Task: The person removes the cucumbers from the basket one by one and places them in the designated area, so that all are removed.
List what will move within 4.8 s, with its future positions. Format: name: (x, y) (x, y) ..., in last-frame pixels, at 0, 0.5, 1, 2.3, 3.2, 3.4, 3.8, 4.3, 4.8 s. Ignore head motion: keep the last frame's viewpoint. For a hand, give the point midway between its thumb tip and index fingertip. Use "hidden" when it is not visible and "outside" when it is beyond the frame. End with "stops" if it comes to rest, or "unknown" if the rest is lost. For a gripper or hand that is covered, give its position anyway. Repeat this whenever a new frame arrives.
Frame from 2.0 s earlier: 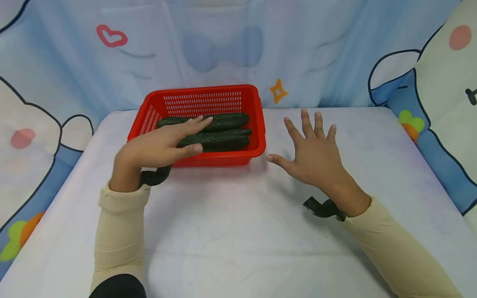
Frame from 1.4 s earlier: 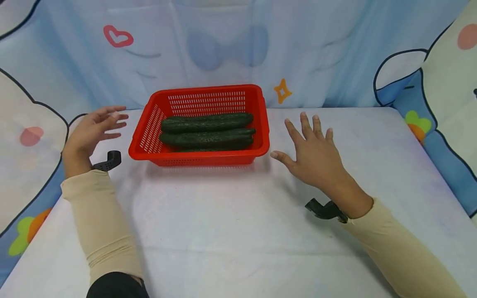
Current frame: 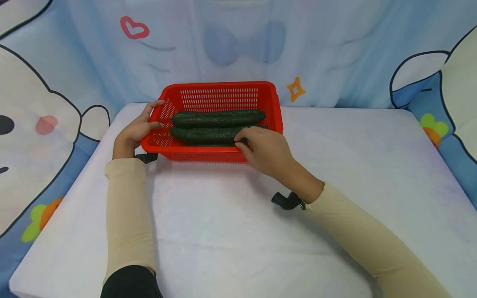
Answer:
dark green cucumber: (218, 135) (217, 135) (217, 134) (218, 136) (219, 136) (219, 136) (220, 136) (225, 131) (229, 132)
right hand: (249, 144) (231, 136) (233, 137) (232, 135) (232, 136) (232, 136) (234, 135) (243, 132) (247, 132)

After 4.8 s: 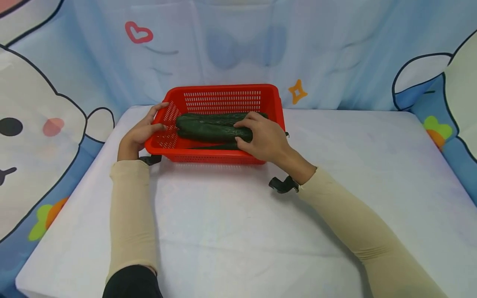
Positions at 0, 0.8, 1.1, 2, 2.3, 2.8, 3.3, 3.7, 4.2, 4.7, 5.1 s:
dark green cucumber: (230, 133) (230, 137) (231, 137) (279, 105) (299, 97) (327, 91) (338, 98) (321, 111) (319, 117) stops
right hand: (249, 134) (251, 140) (250, 140) (295, 104) (315, 97) (342, 90) (354, 96) (336, 110) (336, 114) stops

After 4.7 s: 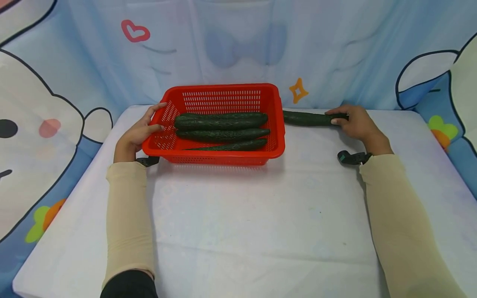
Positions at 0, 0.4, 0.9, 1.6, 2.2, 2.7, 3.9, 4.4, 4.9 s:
right hand: (339, 116) (338, 117) (338, 116) (337, 106) (298, 117) (268, 143) (244, 147) stops

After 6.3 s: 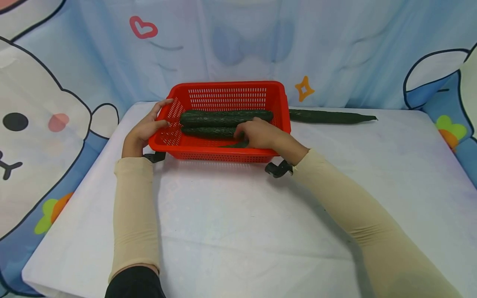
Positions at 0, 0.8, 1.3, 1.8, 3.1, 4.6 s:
dark green cucumber: (236, 146) (224, 138) (221, 135) (220, 133) (223, 141) (296, 112)
right hand: (251, 143) (244, 136) (244, 134) (243, 133) (255, 144) (332, 115)

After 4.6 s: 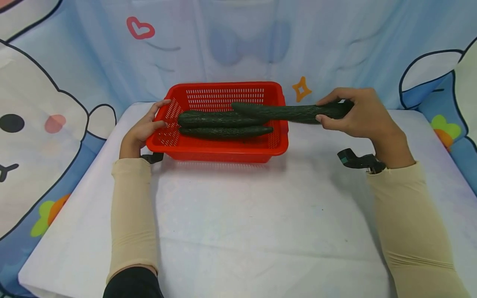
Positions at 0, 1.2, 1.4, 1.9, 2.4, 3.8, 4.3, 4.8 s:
dark green cucumber: (294, 113) (338, 102) (340, 103) (341, 111) (330, 125) (327, 125) stops
right hand: (329, 115) (373, 104) (374, 105) (373, 111) (354, 123) stops

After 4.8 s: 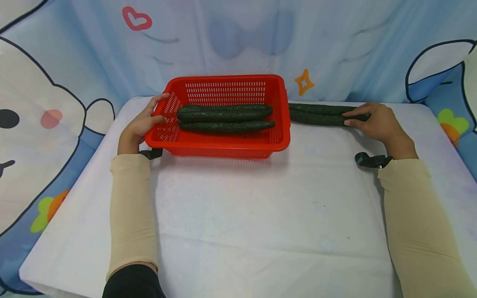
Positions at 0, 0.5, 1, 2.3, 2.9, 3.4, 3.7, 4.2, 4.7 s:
right hand: (355, 118) (355, 115) (348, 106) (279, 135) (264, 133) (257, 127) (256, 130) (255, 132) (251, 137)

